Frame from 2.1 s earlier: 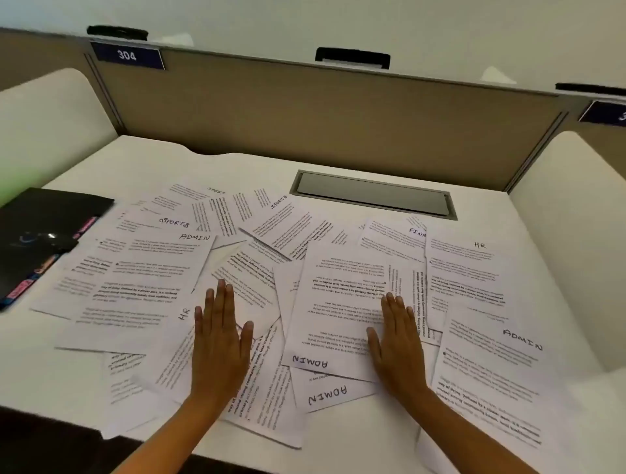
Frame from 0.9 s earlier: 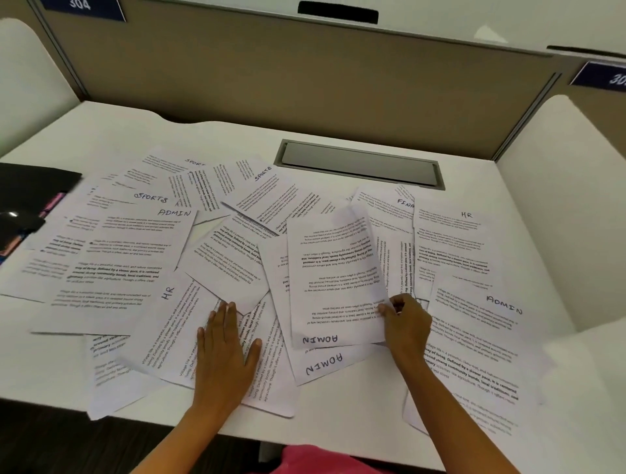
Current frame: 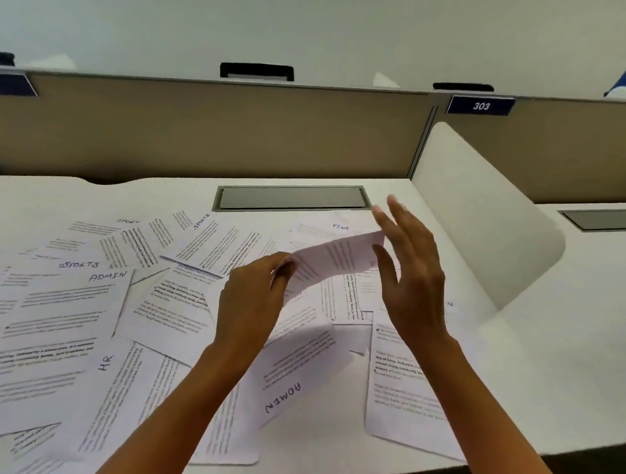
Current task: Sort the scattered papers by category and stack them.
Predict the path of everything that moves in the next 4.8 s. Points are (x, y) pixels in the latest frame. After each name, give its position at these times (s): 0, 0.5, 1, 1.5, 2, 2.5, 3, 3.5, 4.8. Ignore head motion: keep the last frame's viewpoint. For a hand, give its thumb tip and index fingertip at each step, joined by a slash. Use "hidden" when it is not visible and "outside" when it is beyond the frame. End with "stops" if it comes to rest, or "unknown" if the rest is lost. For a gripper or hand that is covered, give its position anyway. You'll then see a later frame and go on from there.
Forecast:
ADMIN sheet: (333, 259) (323, 295) (318, 333) (297, 345) (267, 351) (310, 414) (287, 403) (240, 389) (169, 377)
ADMIN sheet: (411, 381) (411, 381) (429, 362) (435, 325) (345, 301) (309, 315) (272, 299) (203, 287) (49, 280)
ADMIN sheet: (49, 342) (49, 342) (49, 342) (49, 342) (49, 342) (49, 342) (49, 342) (49, 342) (8, 284)
left hand: (292, 263)/(295, 254) (293, 259)/(295, 265) (285, 296)/(287, 298) (262, 314)/(259, 313) (261, 319)/(256, 312) (240, 308)/(243, 304) (216, 310)/(212, 305) (82, 316)/(62, 311) outside
right hand: (373, 245)/(381, 210) (433, 367)/(473, 363) (456, 367)/(480, 362) (454, 313)/(460, 303) (390, 282)/(385, 284) (346, 291)/(347, 289) (316, 296)/(312, 293) (282, 291)/(281, 283) (230, 289)/(239, 282)

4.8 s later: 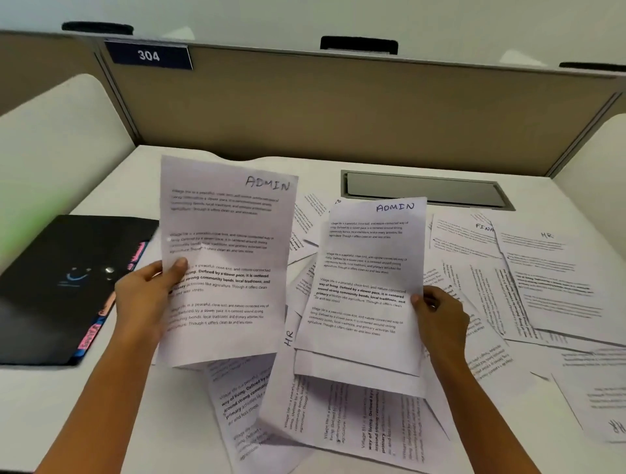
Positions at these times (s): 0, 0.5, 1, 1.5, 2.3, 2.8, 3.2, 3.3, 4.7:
ADMIN sheet: (364, 283) (359, 291) (405, 242) (415, 216) hidden hidden hidden hidden hidden
ADMIN sheet: (227, 264) (252, 233) (330, 305) (374, 312) (347, 308) (330, 317) (312, 322) (313, 323) hidden
ADMIN sheet: (474, 342) (474, 342) (474, 342) (474, 342) (474, 342) (479, 337) (609, 268) (592, 246) (365, 331)
left hand: (188, 259)/(181, 255) (213, 218)/(203, 210) (292, 276)/(278, 275) (334, 290)/(340, 292) (320, 302)/(311, 299) (302, 310)/(293, 302) (285, 316)/(275, 309) (285, 319)/(275, 310) (321, 318)/(314, 312)
right hand: (417, 292)/(420, 285) (406, 294)/(408, 286) (405, 290)/(404, 283) (455, 288)/(439, 288) (476, 327)/(474, 316) (505, 361)/(517, 354) (580, 253)/(576, 251) (574, 235)/(575, 233) (374, 253)/(367, 239)

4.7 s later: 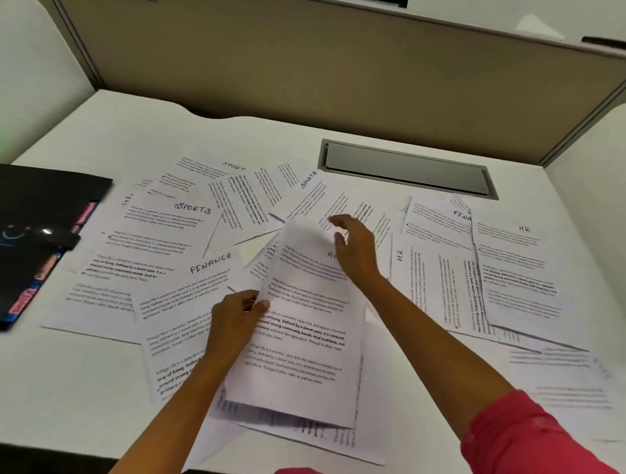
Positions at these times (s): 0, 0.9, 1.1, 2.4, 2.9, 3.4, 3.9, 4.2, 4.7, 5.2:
ADMIN sheet: (301, 323) (307, 284) (316, 272) (356, 316) (390, 325) (386, 327) (363, 313) (360, 304) (380, 305) (396, 308)
HR sheet: (523, 274) (523, 274) (523, 274) (559, 287) (590, 275) (617, 279) stops
HR sheet: (445, 293) (447, 299) (395, 267) hidden hidden hidden hidden hidden hidden hidden
HR sheet: (562, 386) (562, 386) (562, 386) (562, 386) (562, 386) (562, 386) (562, 386) (562, 386) (591, 382) (522, 372)
FINANCE sheet: (438, 223) (438, 223) (438, 223) (430, 250) (438, 251) (409, 251) stops
SPORTS sheet: hidden hidden (457, 341) (457, 341) (457, 341) (457, 341) (439, 343) (496, 295) (493, 318) (493, 318)
left hand: (270, 300)/(265, 292) (249, 274)/(251, 267) (251, 269)/(253, 260) (280, 291)/(280, 284) (304, 296)/(306, 291) (304, 298)/(301, 288) (287, 289)/(283, 279) (284, 281)/(282, 271) (301, 280)/(297, 270) (314, 279)/(307, 268)
right hand: (337, 235)/(331, 219) (396, 297)/(393, 294) (336, 328)/(334, 315) (461, 301)/(493, 283) (490, 286)/(500, 263) (421, 281)/(425, 255) (434, 289)/(458, 285) (527, 283)/(533, 281) (527, 336)/(556, 335) (520, 344)/(557, 347)

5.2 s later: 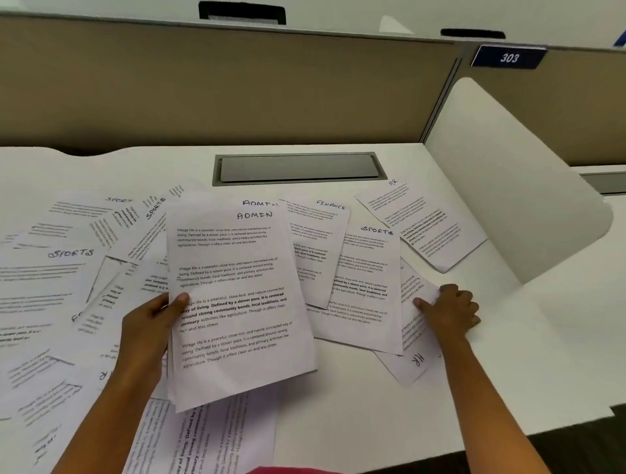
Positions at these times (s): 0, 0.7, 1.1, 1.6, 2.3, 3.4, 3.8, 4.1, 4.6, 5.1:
ADMIN sheet: (240, 301) (260, 300) (262, 302) (258, 301) (242, 306) (161, 330) (146, 327) (140, 327) (109, 339) (35, 365)
HR sheet: hidden (143, 317) (143, 317) (143, 317) (143, 317) (143, 317) (143, 317) (143, 317) (181, 285) (219, 282)
HR sheet: (416, 327) (417, 331) (392, 344) (398, 331) (425, 322) (451, 313) stops
FINANCE sheet: (318, 249) (318, 249) (318, 249) (318, 249) (318, 249) (340, 233) (329, 201) stops
SPORTS sheet: (364, 288) (364, 288) (365, 283) (367, 278) (383, 261) (415, 259) stops
FINANCE sheet: hidden hidden hidden hidden hidden (257, 271) (272, 264) (328, 255) (291, 248) (291, 248)
left hand: (188, 294)/(187, 285) (214, 296)/(211, 287) (215, 295)/(210, 284) (211, 295)/(206, 284) (193, 300)/(191, 291) (98, 340)/(95, 329) (84, 337)/(83, 325) (77, 339)/(74, 325) (41, 360)/(40, 351) outside
right hand: (417, 302)/(447, 296) (412, 316)/(444, 299) (386, 305)/(392, 302) (422, 305)/(432, 283) (342, 296)/(350, 270) (297, 274)/(317, 267) (323, 275)/(331, 268) (369, 278)/(390, 262) (213, 292)/(235, 278) (272, 272)/(284, 261)

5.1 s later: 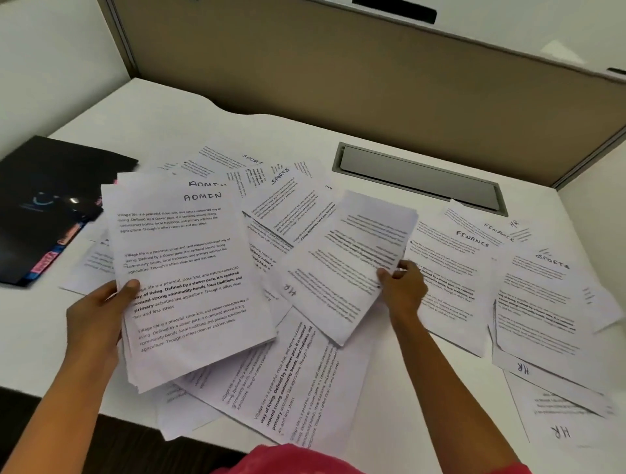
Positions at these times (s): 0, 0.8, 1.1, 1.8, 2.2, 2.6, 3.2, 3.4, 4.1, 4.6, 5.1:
ADMIN sheet: (186, 279) (194, 254) (184, 257) (186, 256) (200, 246) (176, 268) (106, 256) (121, 269) (173, 284) (96, 276) (65, 249)
HR sheet: (342, 264) (467, 320) stops
HR sheet: (284, 376) (284, 376) (284, 376) (284, 376) (284, 376) (284, 376) (282, 367) (314, 352) (365, 322) stops
SPORTS sheet: (291, 205) (308, 213) (377, 211) (407, 206) (425, 208) stops
FINANCE sheet: (266, 254) (266, 254) (266, 254) (266, 254) (307, 232) (338, 228) (362, 221) stops
FINANCE sheet: (170, 373) (170, 373) (170, 373) (170, 373) (170, 373) (170, 373) (170, 373) (170, 373) (237, 362) (265, 314) (373, 328)
SPORTS sheet: (188, 236) (188, 236) (188, 236) (188, 236) (188, 236) (188, 236) (188, 236) (188, 236) (188, 236) (188, 236) (101, 218)
left hand: (139, 282)/(136, 269) (146, 251)/(147, 241) (133, 252)/(136, 243) (137, 251)/(139, 243) (156, 245)/(156, 237) (125, 266)/(122, 258) (68, 290)/(75, 279) (79, 299)/(85, 289) (108, 301)/(111, 292) (34, 277)/(34, 271) outside/(5, 249)
right hand: (382, 270)/(395, 265) (319, 260)/(328, 239) (377, 254)/(385, 240) (373, 236)/(389, 212) (335, 243)/(356, 230) (340, 252)/(360, 230) (290, 312)/(311, 297) (324, 299)/(350, 284) (271, 319)/(268, 284) (258, 290)/(270, 275) (179, 257)/(196, 233)

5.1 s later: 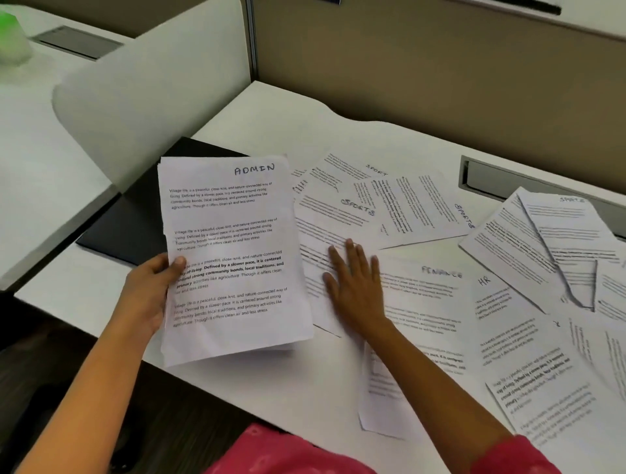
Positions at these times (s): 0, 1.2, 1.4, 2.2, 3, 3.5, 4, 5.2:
ADMIN sheet: (235, 256) (227, 236) (231, 236) (220, 257) (322, 248) (451, 242) (478, 259) (426, 273)
SPORTS sheet: (333, 244) (474, 242) stops
SPORTS sheet: (413, 207) (410, 186) (422, 188) (459, 193) (459, 193) hidden hidden hidden
SPORTS sheet: (344, 174) (362, 180) (375, 185) (407, 210) (407, 210) hidden hidden hidden
left hand: (185, 258)/(190, 253) (178, 235)/(182, 229) (184, 236)/(188, 230) (179, 240)/(182, 239) (285, 234)/(276, 226) (385, 203)/(387, 197) (413, 207)/(420, 201) (372, 288)/(374, 284)
right hand: (328, 272)/(335, 247) (346, 238)/(342, 219) (382, 246)/(380, 225) (336, 260)/(327, 249) (362, 254)/(357, 245) (517, 243)/(534, 230) (547, 255)/(552, 240) (476, 293)/(476, 284)

